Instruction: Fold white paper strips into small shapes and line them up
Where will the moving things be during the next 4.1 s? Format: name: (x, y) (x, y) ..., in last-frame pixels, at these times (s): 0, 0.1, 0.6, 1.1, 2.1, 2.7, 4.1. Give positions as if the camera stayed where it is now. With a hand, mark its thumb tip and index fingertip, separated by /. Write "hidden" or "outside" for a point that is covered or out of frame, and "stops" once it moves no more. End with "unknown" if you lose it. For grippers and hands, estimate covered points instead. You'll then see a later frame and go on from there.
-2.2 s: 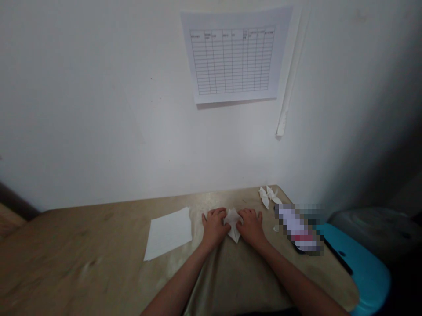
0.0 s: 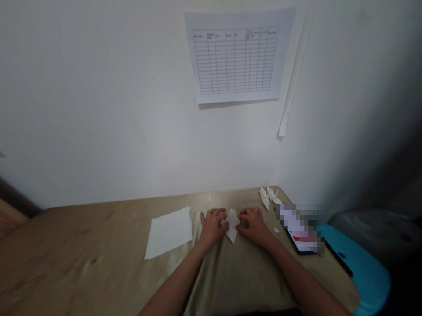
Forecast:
left hand: (227, 224)/(229, 219) (229, 226)/(229, 217) (237, 239)/(230, 214) (236, 243)/(230, 214) (235, 243)/(229, 219) (236, 236)/(230, 214) (228, 214)/(230, 212)

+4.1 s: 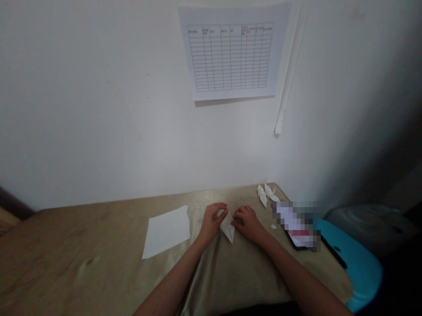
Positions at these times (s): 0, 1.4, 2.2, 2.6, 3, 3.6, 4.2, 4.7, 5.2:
left hand: (226, 211)/(227, 210) (233, 228)/(230, 216) (231, 222)/(230, 213) (229, 215)/(230, 214) stops

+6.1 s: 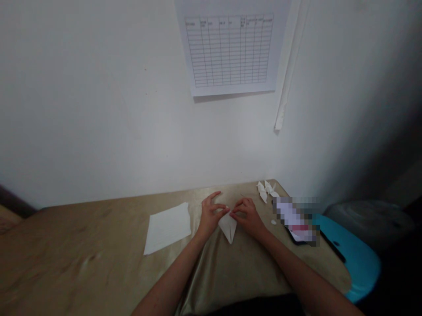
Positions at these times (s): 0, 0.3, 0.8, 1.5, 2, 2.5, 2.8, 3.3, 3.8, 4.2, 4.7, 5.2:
left hand: (227, 209)/(227, 208) (230, 211)/(229, 210) (225, 206)/(225, 206) (227, 220)/(226, 218) (227, 220)/(225, 221) (228, 220)/(225, 221) (228, 220)/(225, 222) (228, 220)/(224, 222) (228, 219)/(225, 221) (224, 227)/(224, 217) (223, 224)/(225, 220) (227, 221)/(224, 221)
right hand: (231, 214)/(231, 214) (232, 212)/(232, 212) (233, 217)/(233, 218) (235, 220)/(235, 220) (232, 226)/(234, 218) (228, 236)/(231, 216) (231, 232)/(230, 217) (228, 239)/(230, 215) (233, 222)/(233, 217) (240, 214)/(237, 215) stops

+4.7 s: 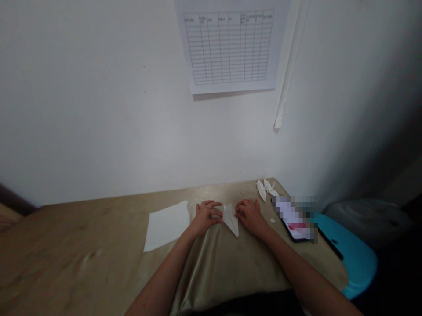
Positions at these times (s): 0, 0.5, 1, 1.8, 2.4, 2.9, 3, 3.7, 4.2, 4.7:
folded white paper: (231, 219) (230, 220) (231, 221) (230, 218) (230, 218) (228, 208) (228, 209) (226, 209) (224, 211) (222, 212)
left hand: (222, 222)/(224, 218) (226, 219)/(223, 219) (227, 220)/(223, 220) (226, 220)/(221, 215) (226, 220)/(221, 215) (221, 212)/(218, 203) (222, 212)/(221, 199) (224, 209)/(225, 207) (221, 206)/(226, 197) (219, 207)/(222, 207)
right hand: (238, 214)/(236, 214) (236, 215)/(235, 216) (236, 216)/(235, 216) (225, 227)/(231, 211) (229, 238)/(232, 213) (235, 221)/(232, 216) (236, 219)/(231, 217) (237, 219)/(230, 220) (244, 222)/(230, 224) (244, 222)/(229, 222)

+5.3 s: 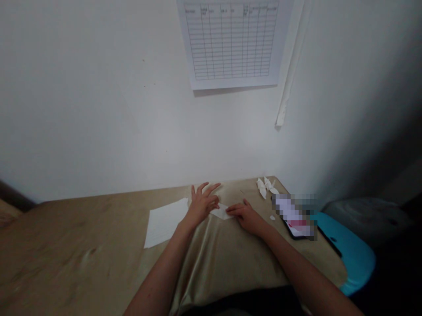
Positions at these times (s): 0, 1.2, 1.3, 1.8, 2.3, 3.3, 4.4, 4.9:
left hand: (216, 205)/(217, 203) (226, 212)/(228, 201) (226, 212)/(228, 201) (226, 211)/(227, 200) (226, 210)/(222, 199) (216, 201)/(216, 194) (212, 207)/(210, 208) (211, 209)/(210, 208)
right hand: (239, 218)/(225, 215) (232, 212)/(231, 213) (233, 211)/(232, 210) (232, 212)/(231, 210) (233, 211)/(232, 210) (234, 212)/(232, 212) (234, 215)/(231, 215) (234, 215)/(231, 215)

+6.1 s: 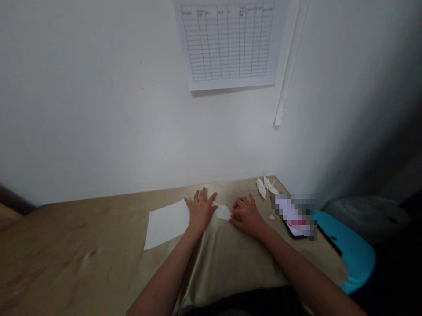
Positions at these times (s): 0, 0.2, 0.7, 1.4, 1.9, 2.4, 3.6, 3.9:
left hand: (215, 206)/(217, 194) (220, 211)/(222, 198) (222, 213)/(219, 201) unknown
right hand: (231, 221)/(233, 220) (230, 220)/(232, 220) (229, 217)/(227, 214) stops

